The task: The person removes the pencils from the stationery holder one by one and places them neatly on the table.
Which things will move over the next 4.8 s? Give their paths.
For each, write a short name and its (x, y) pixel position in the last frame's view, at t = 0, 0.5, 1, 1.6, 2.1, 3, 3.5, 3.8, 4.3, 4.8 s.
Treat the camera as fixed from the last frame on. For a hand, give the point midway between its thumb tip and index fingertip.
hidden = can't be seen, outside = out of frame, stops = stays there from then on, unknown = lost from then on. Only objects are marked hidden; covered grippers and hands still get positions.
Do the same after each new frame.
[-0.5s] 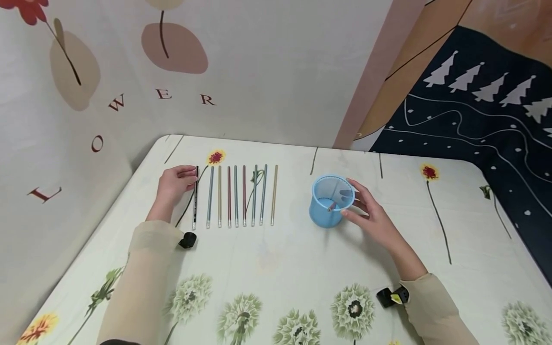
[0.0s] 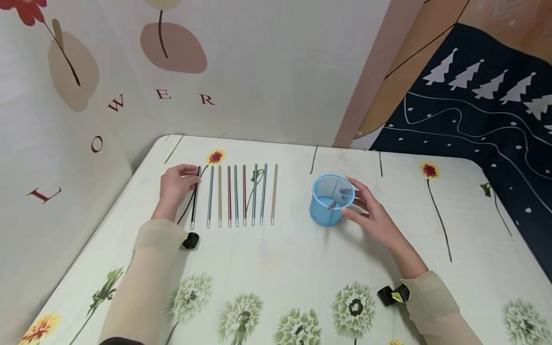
left hand: (189, 173) (190, 172) (189, 175) (199, 162) (224, 160) (279, 180) (316, 203) (328, 213) stops

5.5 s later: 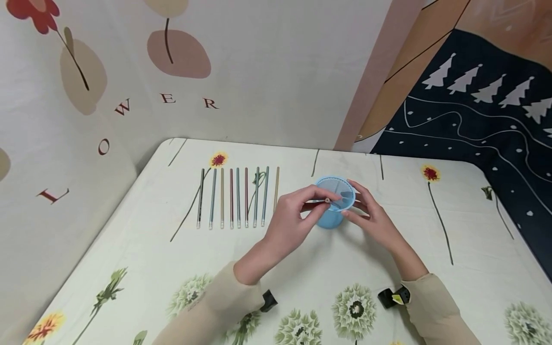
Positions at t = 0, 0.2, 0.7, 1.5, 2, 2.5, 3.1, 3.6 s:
dark red pencil: (329, 201) (327, 196) (290, 171) (224, 155) (198, 156) (185, 159) (181, 176) (183, 192)
left hand: (327, 202) (320, 194) (272, 161) (199, 137) (172, 134) (161, 133) (163, 146) (168, 163)

